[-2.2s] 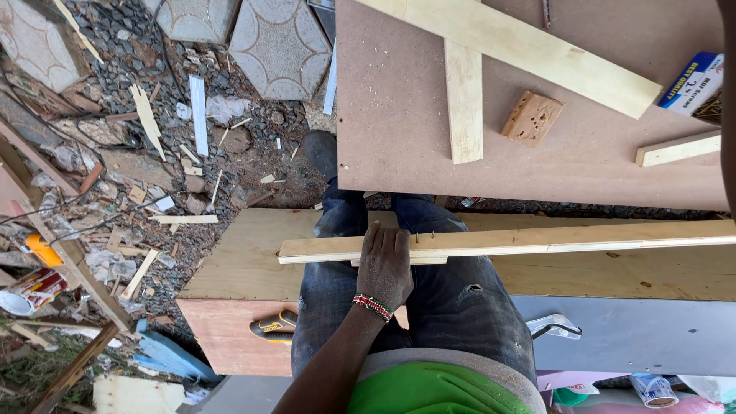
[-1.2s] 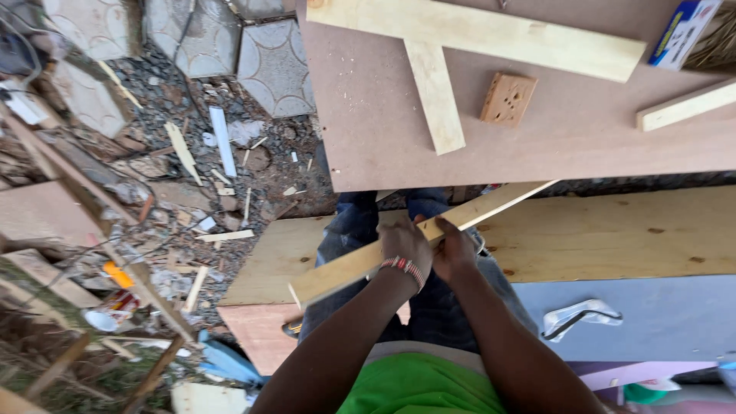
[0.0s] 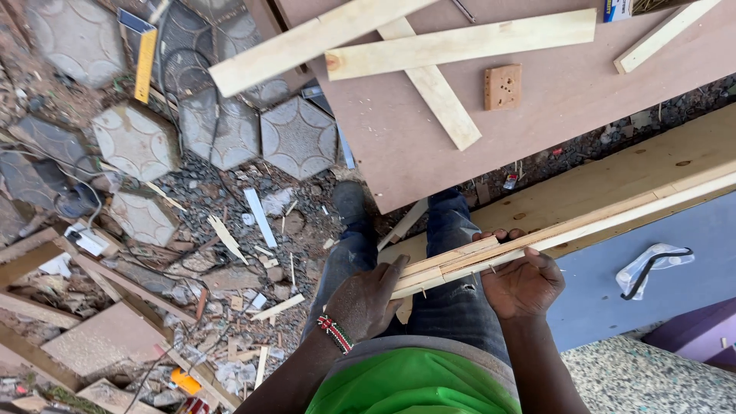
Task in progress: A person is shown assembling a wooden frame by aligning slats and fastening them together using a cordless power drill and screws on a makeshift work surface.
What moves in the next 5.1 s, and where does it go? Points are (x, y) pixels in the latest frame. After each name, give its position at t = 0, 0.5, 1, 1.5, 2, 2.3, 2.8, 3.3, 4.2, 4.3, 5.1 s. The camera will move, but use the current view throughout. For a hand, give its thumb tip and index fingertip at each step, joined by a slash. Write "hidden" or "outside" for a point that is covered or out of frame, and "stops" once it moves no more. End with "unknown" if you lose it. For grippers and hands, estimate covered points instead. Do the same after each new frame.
long wooden slat assembly with protruding screws: (609, 217) (631, 215) (639, 205) (735, 85) outside (713, 30) (645, 63) (636, 76) (700, 26) stops
long plain wooden slat: (345, 25) (345, 25) (345, 25) (345, 25) (345, 25) (345, 25) (345, 25) outside outside outside outside
medium wooden slat with knot at one end: (462, 44) (462, 44) (462, 44) (462, 44) (462, 44) (462, 44) (482, 39) (469, 29) (469, 29) (469, 29) outside
short wooden slat: (423, 75) (423, 75) (423, 75) (423, 75) (423, 75) (423, 75) (423, 75) (423, 75) (379, 35) (378, 50) (379, 24)
left hand: (402, 300)/(405, 256) (400, 324)/(400, 286) (440, 332)/(422, 321) (459, 266)/(452, 246) (510, 192)/(494, 185) (495, 183)/(482, 176) (391, 76)/(394, 21) (278, 51)/(277, 10) outside outside outside
right hand: (531, 254)/(517, 237) (507, 267)/(511, 247) (503, 287)/(525, 243) (563, 193)/(585, 160) (597, 133)/(617, 124) (536, 152)/(554, 157) (500, 130)/(521, 147) (495, 146)/(507, 159) (415, 127)/(444, 113) (407, 130)/(436, 117) (427, 123)/(437, 117)

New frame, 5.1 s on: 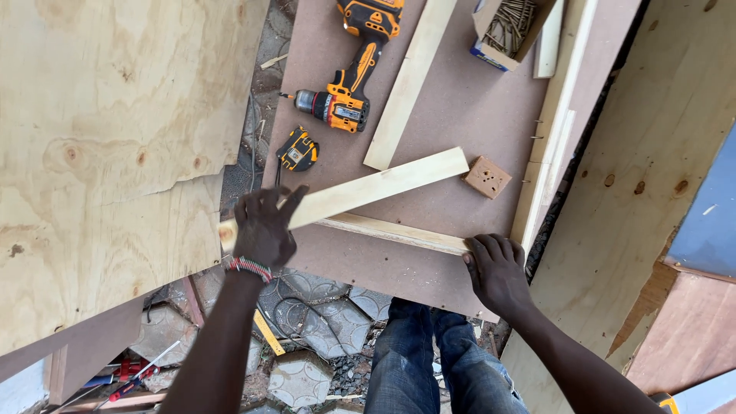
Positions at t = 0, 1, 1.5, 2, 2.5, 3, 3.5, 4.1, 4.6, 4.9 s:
medium wooden slat with knot at one end: (345, 197) (358, 182) stops
short wooden slat: (374, 229) (385, 243) (394, 257) (398, 262) (403, 266) (393, 260) stops
small brown block with holes: (488, 177) (488, 177) (488, 177) (488, 177) (488, 177) (488, 177) (488, 177) (503, 180) (498, 173) (479, 189)
brass screw: hidden hidden hidden hidden (551, 26) (534, 195) (535, 233) (519, 176) (500, 178) (482, 172)
left hand: (283, 235)/(307, 186) (366, 247)/(360, 209) (387, 273)/(396, 242) (400, 282)/(412, 237) (438, 286)/(418, 234) (538, 212)/(516, 202) (538, 232)/(535, 224) (517, 203)/(488, 166) (508, 194)/(487, 161) (499, 206)/(457, 178)
right hand: (465, 255)/(466, 241) (480, 188)/(479, 172) (505, 20)/(514, 16) (504, 35)/(505, 29) (553, 20)/(548, 18) (540, 187)/(539, 164) (540, 224)/(534, 198) (520, 180)/(540, 190) (504, 182)/(518, 189) (489, 168)/(496, 190)

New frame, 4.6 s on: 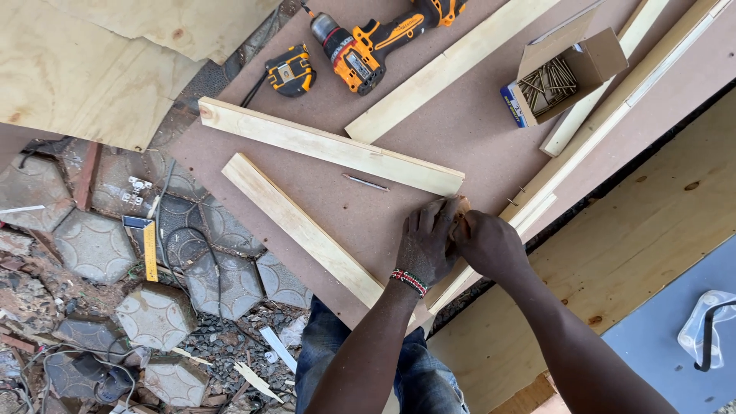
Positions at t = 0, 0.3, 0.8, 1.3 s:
small brown block with holes: (459, 215) (434, 219) stops
brass screw: (458, 221) (447, 201) (347, 234) (405, 321)
left hand: (456, 240)/(456, 196) (443, 245)/(421, 196) (344, 232)/(361, 224) (400, 320)/(411, 315)
right hand: (459, 226)/(468, 240) (456, 200)/(450, 226) (405, 139)/(397, 131) unknown

